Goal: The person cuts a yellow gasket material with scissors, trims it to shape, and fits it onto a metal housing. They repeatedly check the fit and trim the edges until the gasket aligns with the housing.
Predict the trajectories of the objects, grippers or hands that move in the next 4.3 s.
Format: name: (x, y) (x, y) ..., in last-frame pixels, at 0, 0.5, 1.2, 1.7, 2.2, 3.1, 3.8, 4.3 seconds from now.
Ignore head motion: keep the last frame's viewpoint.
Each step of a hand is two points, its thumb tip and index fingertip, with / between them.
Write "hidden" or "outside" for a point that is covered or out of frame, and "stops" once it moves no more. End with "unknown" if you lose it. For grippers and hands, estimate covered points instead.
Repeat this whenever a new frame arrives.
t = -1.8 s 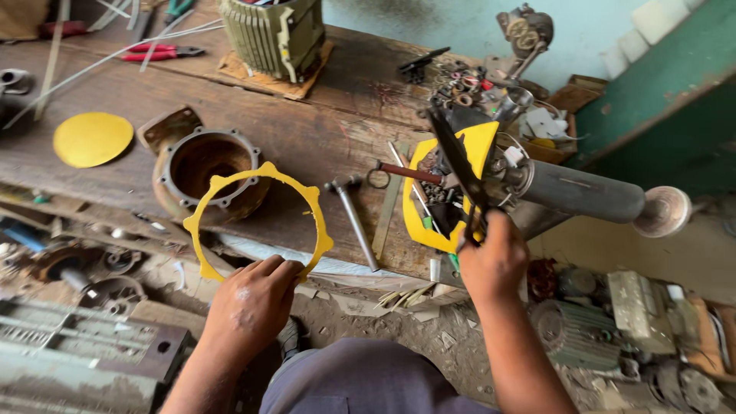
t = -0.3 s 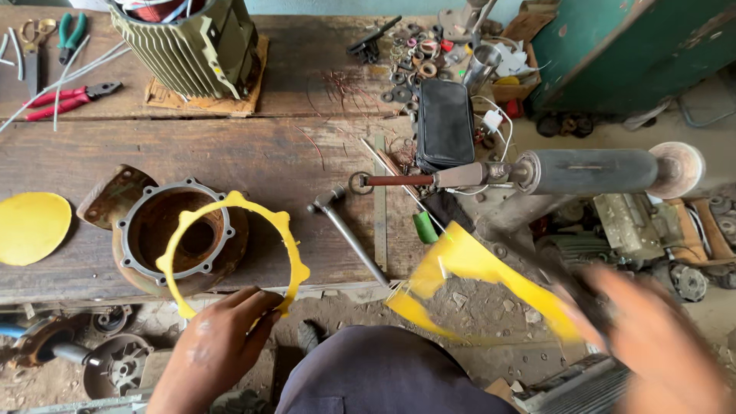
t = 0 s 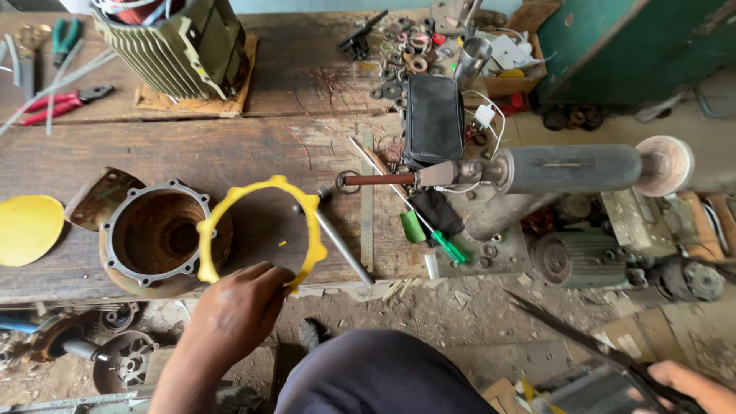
yellow lobed gasket ring: (261, 236) (234, 280) (255, 296) (165, 228) (152, 219) (148, 229) (151, 231) (153, 221)
large black-handled scissors: (604, 351) (395, 234) (369, 209) stops
yellow gasket sheet offcut: (456, 298) (434, 316) stops
left hand: (287, 292)/(288, 282) (279, 332)/(279, 321) (294, 350)/(292, 343) (99, 269)/(85, 255) (92, 243)/(94, 240) (99, 254)/(93, 243) (102, 253)/(97, 247) (96, 245)/(90, 233)
right hand: (640, 399)/(630, 377) (404, 267)/(417, 250) (322, 278)/(315, 278) (228, 218)/(220, 216) (204, 208)/(204, 191) (199, 220)/(203, 201) (192, 224)/(198, 191) (203, 203)/(208, 185)

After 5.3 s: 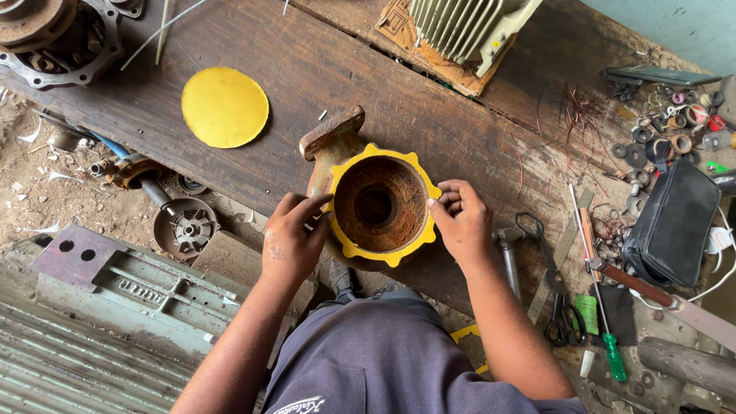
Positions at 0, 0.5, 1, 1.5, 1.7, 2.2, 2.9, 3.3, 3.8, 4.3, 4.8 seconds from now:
yellow lobed gasket ring: (381, 205) (382, 205) (383, 201) (383, 201) (383, 201) (383, 195) (390, 197) (434, 246) (465, 335) (493, 317) (473, 307)
left hand: (330, 216)/(330, 196) (329, 215)/(327, 192) (332, 281)/(320, 259) (407, 396)/(398, 380) (386, 364)/(385, 350) (348, 252)/(348, 234) (342, 248)/(339, 233) (369, 283)/(373, 273) (440, 363)/(440, 349) (465, 369)/(457, 336) (454, 371)/(447, 354)
right hand: (432, 202)/(441, 187) (437, 202)/(448, 183) (435, 286)/(440, 274) (441, 410)/(437, 392) (455, 382)/(452, 364) (373, 248)/(374, 237) (369, 248)/(372, 240) (404, 296)/(399, 288) (513, 372)/(544, 369) (582, 379)/(592, 371) (561, 355)/(564, 334)

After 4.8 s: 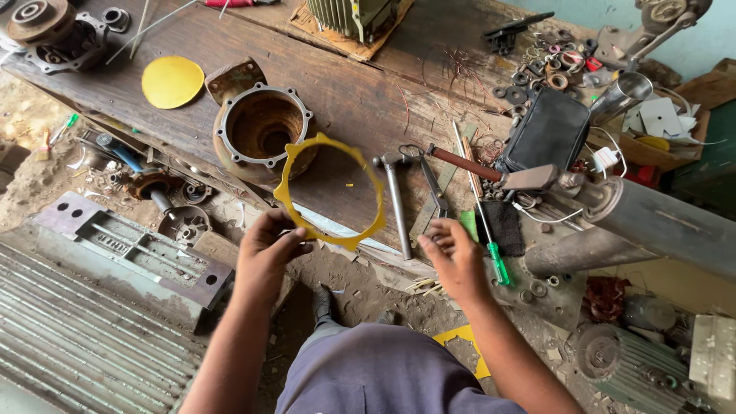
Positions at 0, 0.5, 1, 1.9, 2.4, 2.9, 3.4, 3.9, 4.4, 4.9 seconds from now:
yellow lobed gasket ring: (331, 192) (352, 181) (389, 180) (324, 135) (286, 102) (263, 87) (253, 94) (264, 102) (273, 108) (239, 169)
large black-handled scissors: (439, 204) (439, 204) (439, 204) (452, 221) (407, 249) (310, 195) (292, 201) (276, 186) (295, 188) (336, 100)
left hand: (297, 231)/(293, 218) (323, 238)/(315, 228) (354, 231)/(333, 227) (291, 182)/(275, 177) (241, 139)/(225, 131) (210, 129)/(195, 119) (195, 114)/(183, 109) (212, 118)/(203, 116) (211, 112)/(201, 106) (194, 108)/(191, 80)
right hand: (422, 240)/(431, 225) (431, 239)/(445, 234) (407, 262)/(416, 246) (456, 257)/(452, 243) (415, 277)/(416, 273) (332, 217)/(326, 218) (307, 230)/(306, 220) (273, 239)/(295, 214) (305, 234)/(318, 222) (334, 190)/(356, 152)

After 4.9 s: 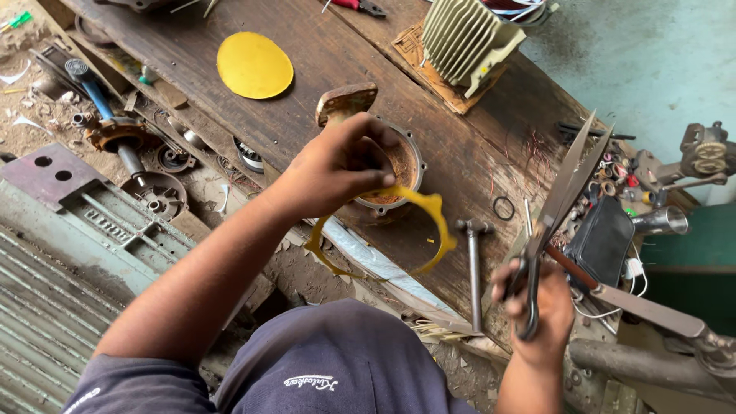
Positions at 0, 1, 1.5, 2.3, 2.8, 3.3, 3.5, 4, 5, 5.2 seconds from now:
yellow lobed gasket ring: (379, 235) (404, 192) (387, 213) (403, 231) (458, 257) (522, 312) (539, 321) (555, 344) (523, 307) (536, 330)
large black-handled scissors: (545, 224) (522, 168) (529, 178) (548, 218) (492, 330) (543, 366) (556, 375) (622, 396) (659, 262) (672, 276)
left hand: (385, 179)/(389, 147) (388, 333)/(393, 309) (329, 126)/(379, 165) (434, 217)/(435, 203) (510, 213)/(497, 206) (577, 279)/(556, 270) (594, 295)/(572, 287) (619, 311)/(593, 304) (542, 335)/(550, 338) (586, 363)/(575, 354)
right hand: (512, 306)/(526, 265) (451, 215)/(470, 203) (461, 235)/(475, 218) (492, 288)/(504, 265) (532, 410)/(489, 346) outside/(530, 392) outside/(543, 400) outside/(605, 402) (602, 332)/(621, 308) (609, 345)/(632, 322)

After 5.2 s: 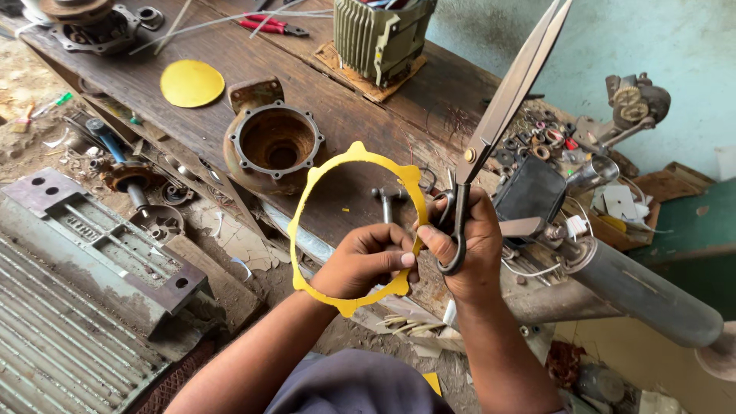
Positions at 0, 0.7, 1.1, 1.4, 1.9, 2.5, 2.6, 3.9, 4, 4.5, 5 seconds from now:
yellow lobed gasket ring: (358, 228) (301, 213) (242, 173) (212, 149) (202, 133) (190, 123) (186, 124) (207, 133) (209, 134) (216, 132) (223, 135)
large black-handled scissors: (473, 158) (410, 247) (351, 257) (332, 254) (309, 239) (303, 240) (303, 239) (324, 254) (324, 255) (327, 261) (328, 261)
left hand: (410, 255)/(412, 255) (355, 221)/(355, 171) (311, 193)/(289, 120) (279, 173)/(261, 95) (260, 161)/(245, 86) (250, 143)/(234, 78) (251, 142)/(232, 76) (261, 161)/(259, 92) (262, 162)/(263, 93) (263, 163)/(273, 100) (268, 166)/(278, 104)
right hand: (427, 233)/(446, 209) (429, 331)/(400, 286) (367, 323)/(361, 292) (347, 300)/(342, 296) (310, 284)/(314, 285) (302, 285)/(307, 286) (300, 285)/(306, 287) (311, 312)/(325, 297) (311, 311)/(325, 298) (315, 317)/(325, 301) (317, 315)/(326, 302)

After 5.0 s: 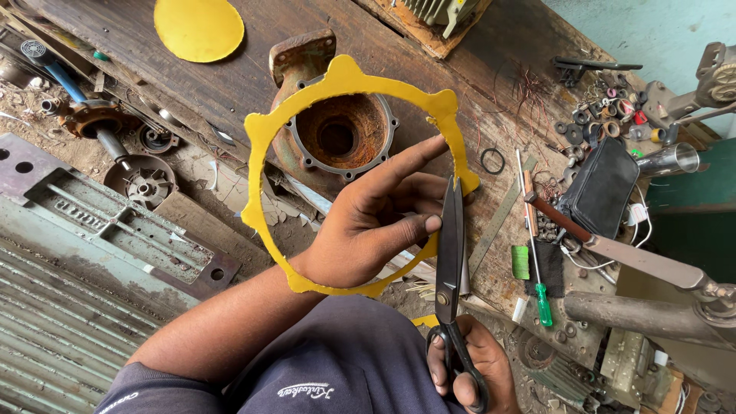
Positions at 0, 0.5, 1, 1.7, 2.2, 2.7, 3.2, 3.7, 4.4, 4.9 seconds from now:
yellow lobed gasket ring: (359, 178) (358, 171) (343, 169) (343, 193) (354, 204) (355, 200) (365, 197) (360, 203) (374, 211) (434, 258)
large black-handled scissors: (446, 299) (444, 302) (449, 303) (450, 302) (450, 305) (451, 306) (454, 308) (453, 307) (458, 311) (497, 332)
left hand: (427, 228)/(440, 141) (422, 193)/(437, 129) (432, 217)/(458, 150) (431, 233)/(456, 161) (445, 242)/(463, 167) (445, 244)/(464, 181) (436, 247)/(464, 187) (441, 249)/(469, 191) (446, 257)/(478, 195) (513, 303)/(552, 246)
right hand: (464, 381)/(440, 339) (463, 383)/(439, 345) (470, 391)/(445, 346) (469, 386)/(446, 343) (466, 387)/(445, 345) (465, 388)/(446, 346) (473, 389)/(450, 347) (466, 369)/(449, 344) (481, 389)/(455, 349) (524, 412)/(491, 354)

